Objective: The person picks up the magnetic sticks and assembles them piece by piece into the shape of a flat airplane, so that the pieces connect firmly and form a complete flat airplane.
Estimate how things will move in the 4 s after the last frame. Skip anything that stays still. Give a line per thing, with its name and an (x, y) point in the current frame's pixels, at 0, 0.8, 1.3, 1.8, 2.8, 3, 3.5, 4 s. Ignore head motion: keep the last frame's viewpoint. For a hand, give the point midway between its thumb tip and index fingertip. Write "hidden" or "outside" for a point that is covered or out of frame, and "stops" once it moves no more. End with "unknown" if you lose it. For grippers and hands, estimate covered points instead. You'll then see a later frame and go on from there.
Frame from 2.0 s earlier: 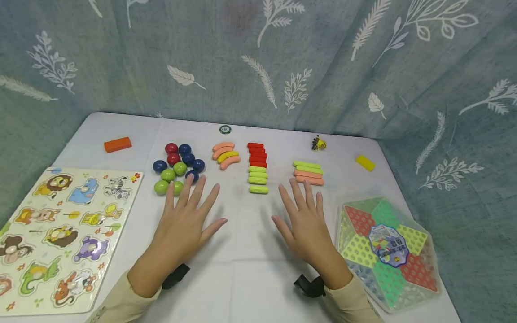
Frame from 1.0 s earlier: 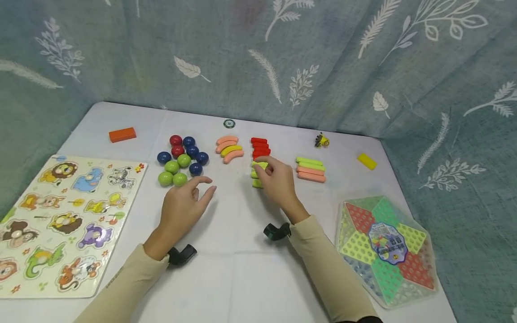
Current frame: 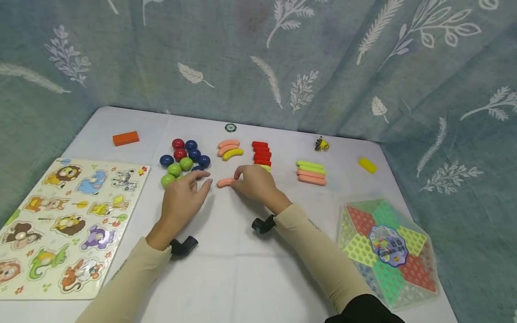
pink curved magnetic stick: (227, 182) (267, 220) (270, 218) (270, 217) (257, 203) (257, 204) (250, 212) (257, 207)
yellow curved magnetic stick: (233, 153) (236, 152) (238, 160) (237, 194) (236, 206) (235, 206) (235, 203) (239, 207)
left hand: (203, 177) (224, 150) (224, 165) (221, 197) (228, 205) (228, 205) (228, 204) (232, 207)
right hand: (224, 183) (262, 222) (266, 222) (263, 221) (247, 205) (248, 206) (245, 208) (245, 209)

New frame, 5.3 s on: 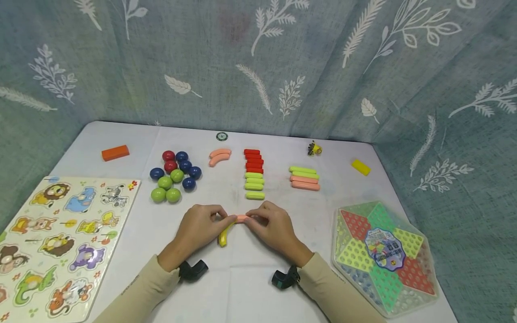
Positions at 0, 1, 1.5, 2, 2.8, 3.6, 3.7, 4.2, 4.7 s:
pink curved magnetic stick: (241, 218) (228, 216) (225, 216) (223, 215) (224, 216) (219, 217) (217, 218) (204, 225) (185, 222)
yellow curved magnetic stick: (224, 233) (222, 246) (223, 247) (223, 245) (222, 247) (213, 249) (211, 250) (198, 261) (179, 259)
short lime-green magnetic stick: (254, 196) (254, 196) (254, 202) (249, 208) (244, 214) (238, 215) (236, 216) (223, 223) (204, 220)
left hand: (223, 219) (226, 213) (222, 214) (223, 213) (224, 214) (221, 215) (221, 217) (208, 224) (190, 222)
right hand: (236, 218) (246, 202) (248, 203) (243, 208) (238, 213) (237, 216) (235, 216) (223, 203) (189, 186)

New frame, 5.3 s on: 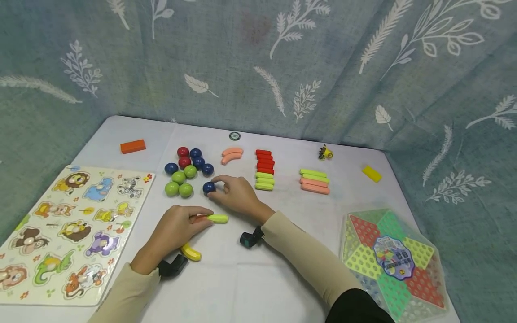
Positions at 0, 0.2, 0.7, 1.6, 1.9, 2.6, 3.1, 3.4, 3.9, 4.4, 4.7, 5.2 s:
pink curved magnetic stick: (199, 218) (198, 218) (218, 216) (235, 210) (242, 208) (255, 212) (262, 205) (250, 193) stops
yellow curved magnetic stick: (190, 253) (190, 253) (205, 250) (223, 241) (221, 235) (223, 216) (226, 200) (227, 190) stops
short lime-green magnetic stick: (218, 218) (217, 218) (231, 216) (249, 222) (251, 219) (253, 230) (256, 221) (249, 212) stops
dark blue magnetic ball: (209, 188) (225, 193) (242, 217) (248, 237) (252, 235) (245, 248) (244, 240) (245, 235) (243, 228) stops
left hand: (204, 217) (203, 217) (210, 215) (231, 215) (223, 210) (236, 211) (240, 204) (230, 209) (233, 226) stops
right hand: (202, 188) (216, 194) (234, 218) (243, 237) (242, 236) (241, 247) (237, 242) (239, 236) (240, 228) (256, 193) (257, 190) (259, 195)

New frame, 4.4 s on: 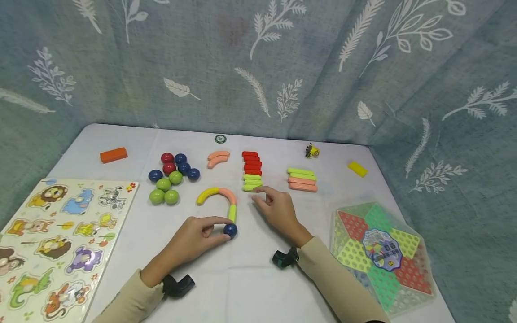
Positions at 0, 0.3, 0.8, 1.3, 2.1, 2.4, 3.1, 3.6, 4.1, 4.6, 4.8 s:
dark blue magnetic ball: (230, 231) (230, 230) (231, 230) (231, 230) (231, 229) (230, 230) (231, 233) (230, 233) (228, 240) stops
short lime-green magnetic stick: (251, 188) (252, 189) (253, 194) (252, 218) (250, 229) (248, 231) (249, 233) (248, 233) (244, 241) stops
right hand: (243, 195) (244, 192) (247, 196) (247, 219) (245, 229) (244, 230) (243, 233) (244, 232) (228, 197) (192, 172) (185, 174)

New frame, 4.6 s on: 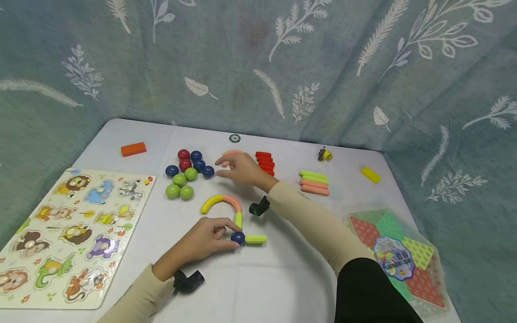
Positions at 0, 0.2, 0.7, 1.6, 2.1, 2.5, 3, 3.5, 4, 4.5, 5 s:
dark blue magnetic ball: (208, 171) (208, 171) (219, 177) (274, 234) (274, 239) stops
pink curved magnetic stick: (232, 159) (232, 159) (232, 159) (232, 159) (232, 159) (232, 159) (232, 159) (232, 159) (232, 159) (231, 167) (232, 173)
right hand: (207, 169) (201, 171) (210, 179) (265, 234) (264, 239) (264, 236) (266, 238) (259, 205) (230, 160) (224, 166) (225, 174)

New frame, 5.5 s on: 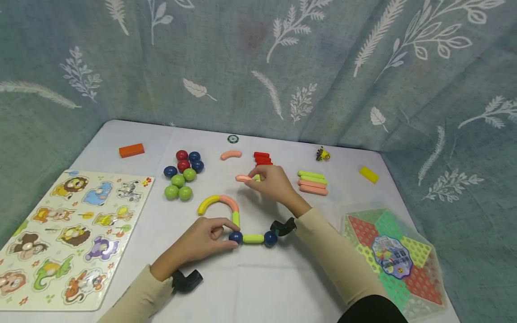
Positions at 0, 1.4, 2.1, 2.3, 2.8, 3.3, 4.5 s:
pink curved magnetic stick: (246, 179) (288, 242) (287, 246) (285, 251) (285, 256) stops
left hand: (228, 238) (229, 237) (229, 237) (229, 237) (229, 237) (228, 237) (180, 192)
right hand: (236, 181) (278, 244) (277, 246) (276, 247) (266, 235) (263, 236) (270, 239)

